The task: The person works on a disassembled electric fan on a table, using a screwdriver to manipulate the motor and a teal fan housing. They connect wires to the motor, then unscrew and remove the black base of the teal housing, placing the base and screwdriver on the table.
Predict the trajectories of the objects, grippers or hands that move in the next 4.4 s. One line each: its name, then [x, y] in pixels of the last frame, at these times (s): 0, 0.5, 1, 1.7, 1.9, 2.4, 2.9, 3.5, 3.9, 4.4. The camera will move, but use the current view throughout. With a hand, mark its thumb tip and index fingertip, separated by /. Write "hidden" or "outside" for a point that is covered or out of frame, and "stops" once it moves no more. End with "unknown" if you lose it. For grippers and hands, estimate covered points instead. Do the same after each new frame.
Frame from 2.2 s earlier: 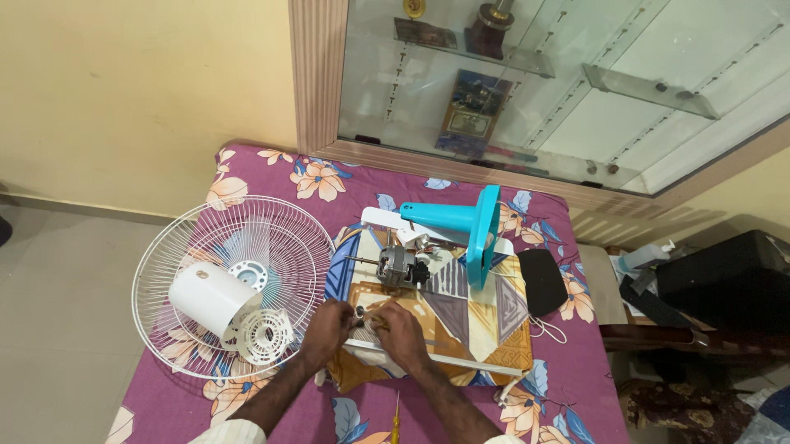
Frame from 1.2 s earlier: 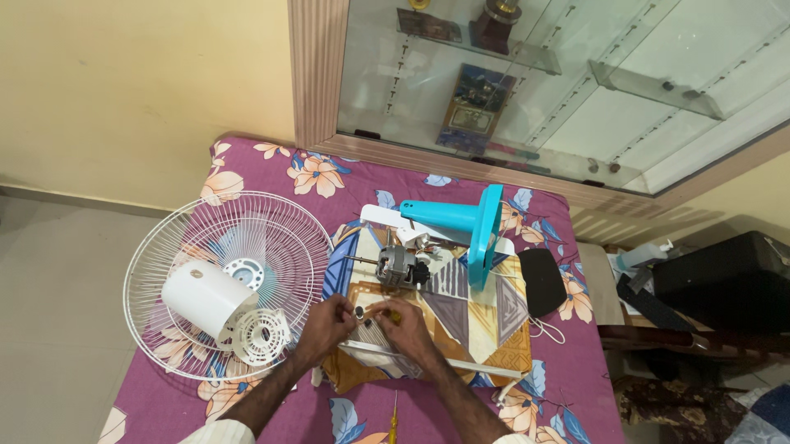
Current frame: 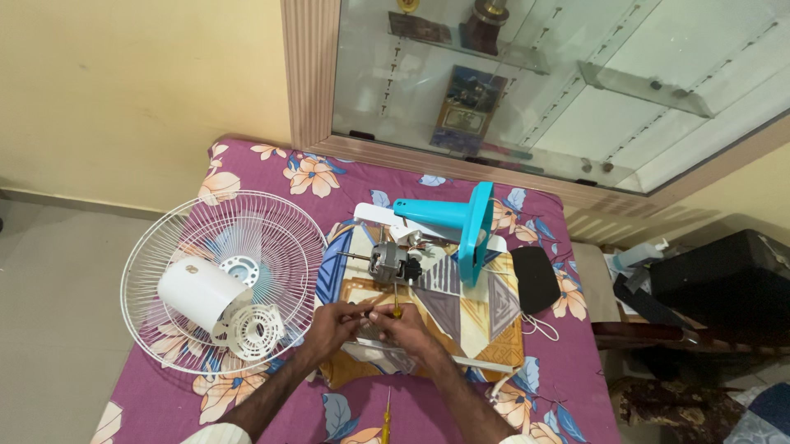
small yellow screwdriver: [396, 308] [414, 304] [421, 309] [419, 321] [416, 324] [401, 322] [367, 307] [365, 306] [370, 305] [416, 309]
small black round cap: [364, 314] [378, 306] [384, 309] hidden hidden hidden hidden [344, 325] stops
small pale ring: hidden hidden hidden hidden hidden hidden hidden hidden [351, 314] [378, 313]
left hand: [363, 322]/[370, 305] [373, 311]/[373, 303] [382, 314]/[384, 312] [382, 339]/[385, 334] [381, 345]/[384, 340] [368, 337]/[369, 333] [340, 324]/[341, 321] [330, 316]/[334, 315] [337, 315]/[340, 310] [368, 316]/[371, 311]
right hand: [373, 316]/[370, 316] [385, 311]/[384, 307] [394, 312]/[391, 307] [391, 335]/[391, 327] [389, 341]/[389, 335] [378, 337]/[375, 330] [349, 318]/[348, 319] [356, 312]/[352, 304] [359, 312]/[358, 305] [386, 315]/[381, 308]

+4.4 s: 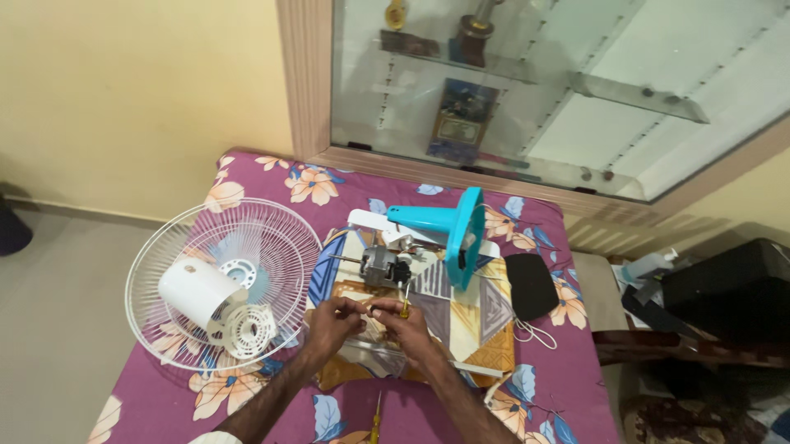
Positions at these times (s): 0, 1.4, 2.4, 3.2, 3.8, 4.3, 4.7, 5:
small yellow screwdriver: [405, 308] [452, 326] hidden [499, 336] [366, 311] [400, 322] [474, 358] [516, 365]
small pale ring: [368, 311] hidden hidden hidden [346, 316] stops
left hand: [360, 315]/[363, 310] [420, 332]/[421, 322] [346, 307]/[348, 301] [343, 302]/[347, 297] [329, 315]/[332, 309] [333, 315]/[335, 309] [356, 306]/[356, 302] [392, 309]/[389, 302]
right hand: [376, 313]/[372, 306] [423, 327]/[420, 324] [491, 322]/[490, 319] [499, 343]/[499, 325] [355, 315]/[356, 305] [388, 322]/[389, 317] [459, 353]/[460, 347] [500, 359]/[499, 353]

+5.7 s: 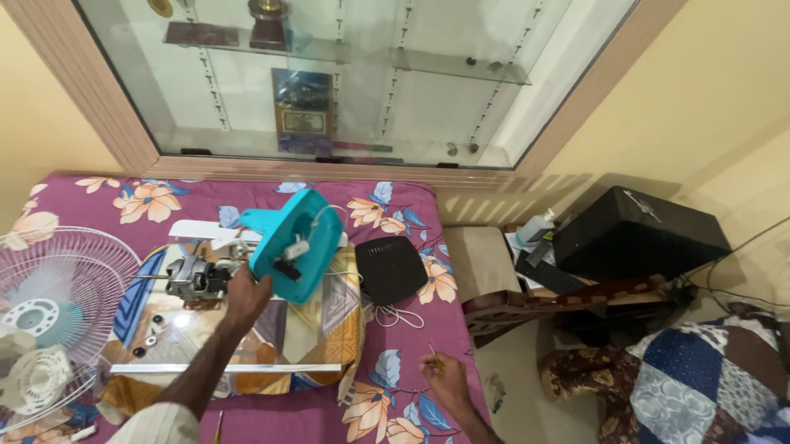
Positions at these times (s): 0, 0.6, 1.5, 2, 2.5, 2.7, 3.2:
teal fan housing: [294, 242] [320, 303] [314, 301] [298, 299] [303, 297] [306, 297] [311, 299]
small yellow screwdriver: [436, 361] [376, 339] [344, 303] [315, 295] [332, 296] [336, 298] [342, 297]
left hand: [267, 276]/[262, 269] [267, 334]/[276, 319] [262, 307]/[271, 300] [280, 312]/[268, 298] [286, 305]/[273, 288] [290, 307]/[275, 290] [296, 308]/[280, 291]
right hand: [423, 365]/[422, 362] [357, 338]/[358, 330] [315, 309]/[322, 293] [284, 303]/[296, 292] [323, 297]/[325, 289] [328, 296]/[330, 298] [336, 296]/[337, 300]

